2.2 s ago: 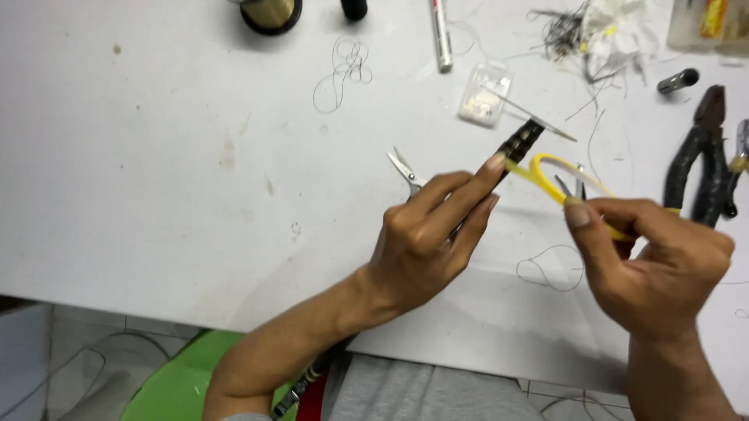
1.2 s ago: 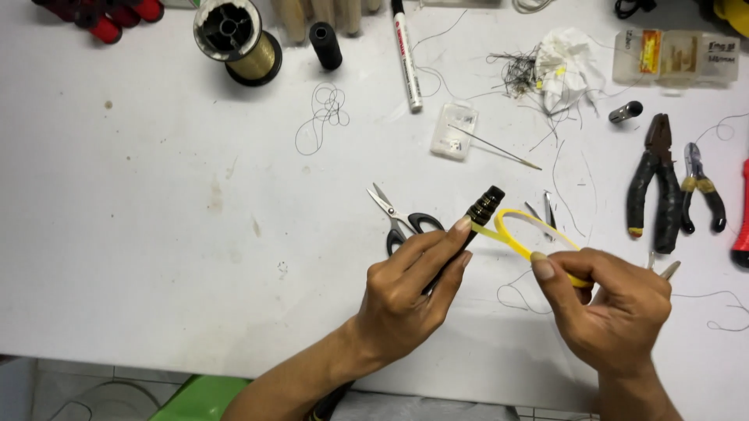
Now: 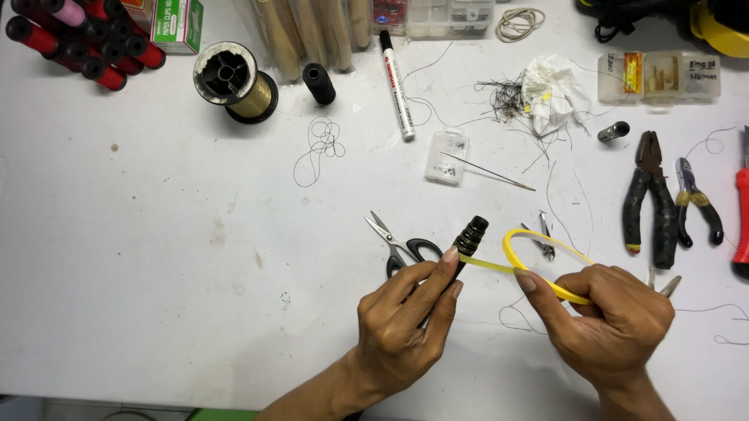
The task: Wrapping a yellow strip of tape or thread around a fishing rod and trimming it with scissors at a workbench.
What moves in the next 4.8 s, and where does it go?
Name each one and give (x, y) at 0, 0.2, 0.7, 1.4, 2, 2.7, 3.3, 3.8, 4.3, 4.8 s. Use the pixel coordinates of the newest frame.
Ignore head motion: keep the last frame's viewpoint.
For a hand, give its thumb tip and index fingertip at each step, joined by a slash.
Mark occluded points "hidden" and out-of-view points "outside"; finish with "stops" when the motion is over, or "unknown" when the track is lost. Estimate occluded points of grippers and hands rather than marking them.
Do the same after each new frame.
black telescopic fishing rod: (426, 318) (427, 310) (425, 304) (431, 302) (436, 302) (435, 313) (430, 309) (429, 306) (436, 309) (438, 313)
thin yellow tape roll: (550, 267) (543, 263) (537, 264) (534, 268) (531, 269) (534, 271) (541, 288) (539, 285) stops
left hand: (450, 279)/(450, 253) (450, 282)/(447, 252) (455, 294)/(450, 251) (454, 297)/(455, 252) (469, 303)/(456, 282) (458, 296)/(470, 284) (473, 305)/(444, 278) (469, 302)/(438, 282) (469, 309)/(455, 289) (465, 305)/(470, 288)
right hand: (526, 268)/(563, 304) (522, 265)/(553, 297) (521, 267)/(547, 297) (518, 272)/(545, 299) (516, 275)/(542, 303) (516, 278)/(541, 306) (524, 300)/(544, 326) (520, 293)/(542, 318) stops

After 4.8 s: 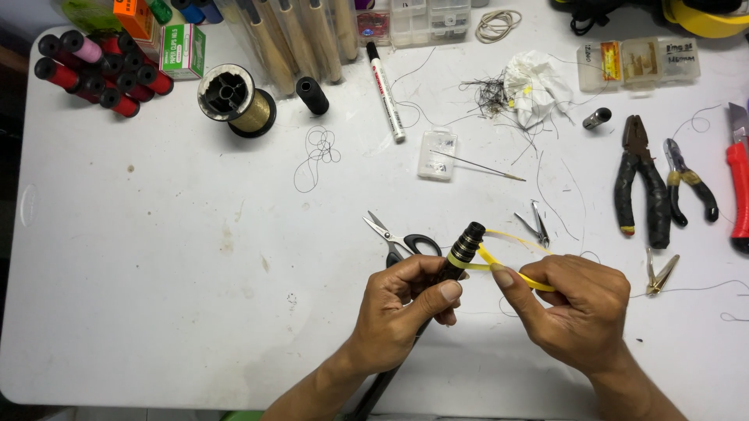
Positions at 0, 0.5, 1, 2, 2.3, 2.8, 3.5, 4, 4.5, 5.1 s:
black telescopic fishing rod: (429, 297) (421, 296) (413, 300) (415, 299) (421, 296) (422, 297) (430, 307) (429, 304) (432, 306) (428, 331)
thin yellow tape roll: (520, 261) (525, 274) (528, 284) (528, 271) (523, 266) (519, 267) (518, 267) (519, 271) (519, 274) (518, 279)
left hand: (453, 286)/(459, 272) (458, 283)/(441, 265) (455, 283)/(427, 267) (456, 285)/(433, 271) (455, 288)/(438, 273) (453, 292)/(442, 274) (447, 290)/(455, 278) (465, 297)/(448, 283) (462, 301)/(463, 280) (458, 297)/(474, 292)
right hand: (500, 269)/(526, 295) (509, 283)/(533, 305) (513, 292)/(536, 319) (513, 276)/(533, 302) (507, 271)/(530, 297) (500, 272)/(522, 296) (497, 273)/(521, 300) (498, 278)/(520, 303) (497, 280)/(524, 304) (495, 284)/(517, 308)

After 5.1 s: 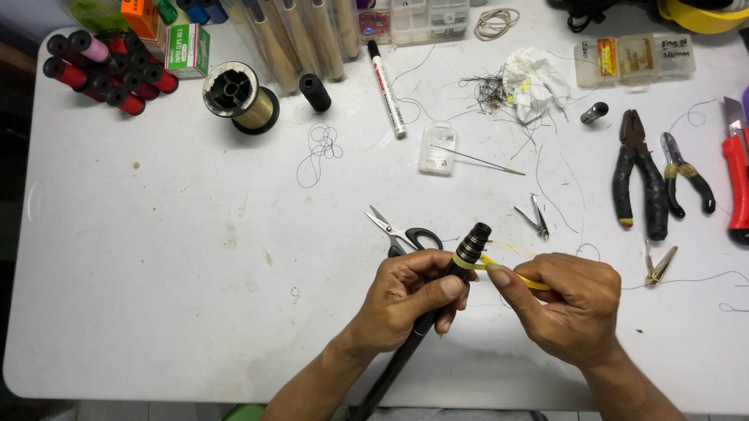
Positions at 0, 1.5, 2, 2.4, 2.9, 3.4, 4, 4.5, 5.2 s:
black telescopic fishing rod: (428, 316) (428, 305) (442, 312) (429, 305) (423, 305) (416, 310) (414, 310) (424, 313) (425, 309)
thin yellow tape roll: (516, 264) (512, 293) (526, 301) (499, 301) (492, 308) (486, 327) (483, 323) (493, 311) (492, 306)
black-handled scissors: (399, 236) (399, 236) (399, 236) (399, 236) (393, 241) (397, 247) (440, 234) (588, 286) (522, 292)
left hand: (458, 281)/(474, 278) (470, 297)/(478, 294) (491, 299)/(491, 299) (477, 290)/(471, 295) (471, 290)/(472, 290) (463, 295)/(465, 296) (464, 296)/(468, 294) (476, 299)/(473, 305) (477, 299)/(470, 309)
right hand: (494, 269)/(515, 294) (510, 306)/(503, 306) (524, 321)/(511, 317) (494, 249)/(487, 232) (413, 253)/(408, 222) (424, 263)/(405, 237) (480, 249)/(444, 225) (634, 312)/(572, 259) (574, 274)/(587, 287)

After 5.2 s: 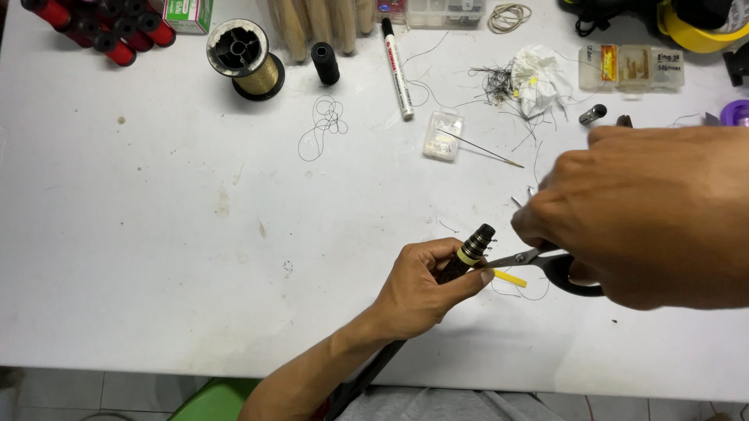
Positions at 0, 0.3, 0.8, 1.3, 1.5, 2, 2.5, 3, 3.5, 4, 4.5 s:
black telescopic fishing rod: (437, 281) (428, 277) (423, 267) (428, 290) (432, 289) (436, 288) (439, 291) (452, 294) stops
thin yellow tape roll: (503, 280) (497, 278) (492, 274) (523, 238) (532, 234) (536, 222) (519, 213) (565, 186) (548, 205) (551, 209) (554, 200)
black-handled scissors: (544, 261) (577, 205) (477, 214) stops
left hand: (489, 272)/(481, 281) (480, 268)/(471, 278) (474, 260)/(474, 264) (454, 244)/(456, 252) (466, 254)/(460, 258) (482, 274)/(473, 261) (488, 279)/(485, 277) (498, 289)/(494, 244) (493, 292)/(486, 243) (482, 305)/(470, 260) (490, 245)/(486, 223)
right hand: (594, 246)/(606, 258) (599, 228)/(574, 188) (504, 231)/(498, 208) (543, 254)/(520, 280) (555, 246)/(533, 271) (545, 241)/(536, 261) (500, 253)/(536, 244) (547, 218)/(587, 214) (520, 240)/(566, 227) (531, 239)/(573, 231) (527, 228)/(572, 223)

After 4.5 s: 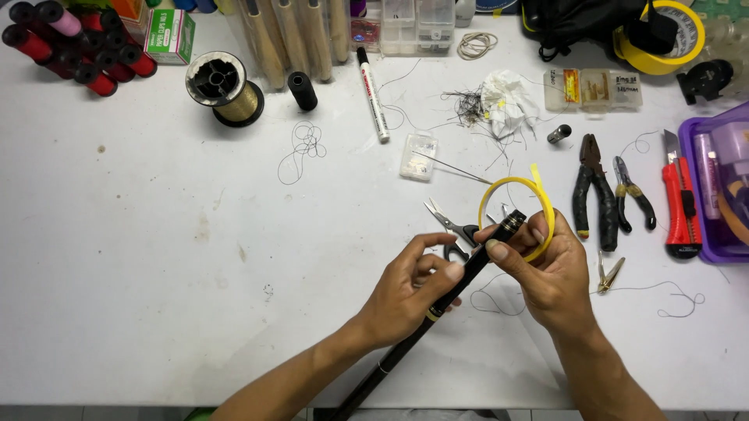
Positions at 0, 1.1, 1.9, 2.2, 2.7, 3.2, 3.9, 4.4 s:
black telescopic fishing rod: (427, 320) (438, 343) (418, 307) (418, 299) (428, 284) stops
thin yellow tape roll: (517, 221) (542, 241) (548, 249) (521, 261) (508, 265) (504, 262) (508, 261) (522, 260)
left hand: (457, 267)/(456, 244) (507, 314)/(513, 257) (473, 236)/(491, 253) (474, 237)/(480, 254) (455, 224)/(477, 262) (462, 227)/(477, 266) stops
right hand: (494, 249)/(535, 243) (512, 293)/(562, 277) (584, 277)/(563, 302) (552, 286)/(531, 274) (530, 274)/(514, 269) (528, 270)/(506, 270) (529, 268)/(509, 270) (526, 267)/(519, 265)

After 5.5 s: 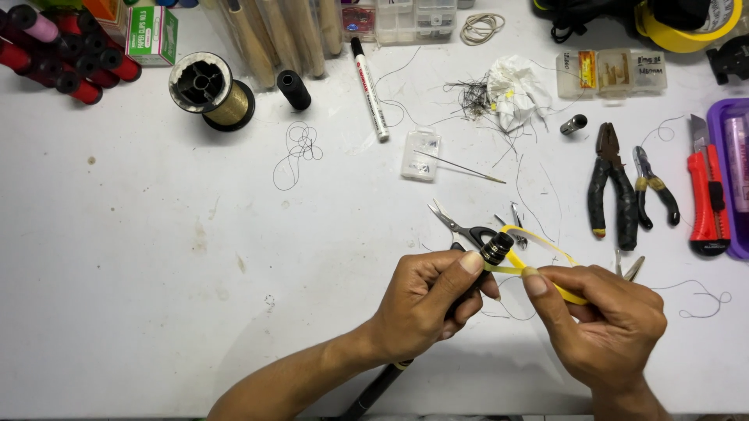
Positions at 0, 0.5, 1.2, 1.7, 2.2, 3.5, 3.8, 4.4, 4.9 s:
black telescopic fishing rod: (435, 320) (433, 325) (435, 328) (443, 331) (439, 328) (449, 331) (446, 326) (450, 332) (453, 333)
left hand: (475, 257)/(492, 300) (472, 250)/(485, 294) (503, 294)/(475, 285) (499, 288)/(493, 297) (503, 290)/(507, 285) (498, 284)/(512, 292) (513, 302)/(491, 278) (507, 294)/(508, 286) (502, 283)/(518, 293)
right hand: (536, 274)/(538, 279) (539, 274)/(545, 287) (533, 272)/(537, 281) (533, 275)/(538, 286) (533, 278)/(535, 287) (537, 276)/(541, 298) (536, 277)/(542, 299) (535, 281)/(539, 301) (533, 281)/(535, 298)

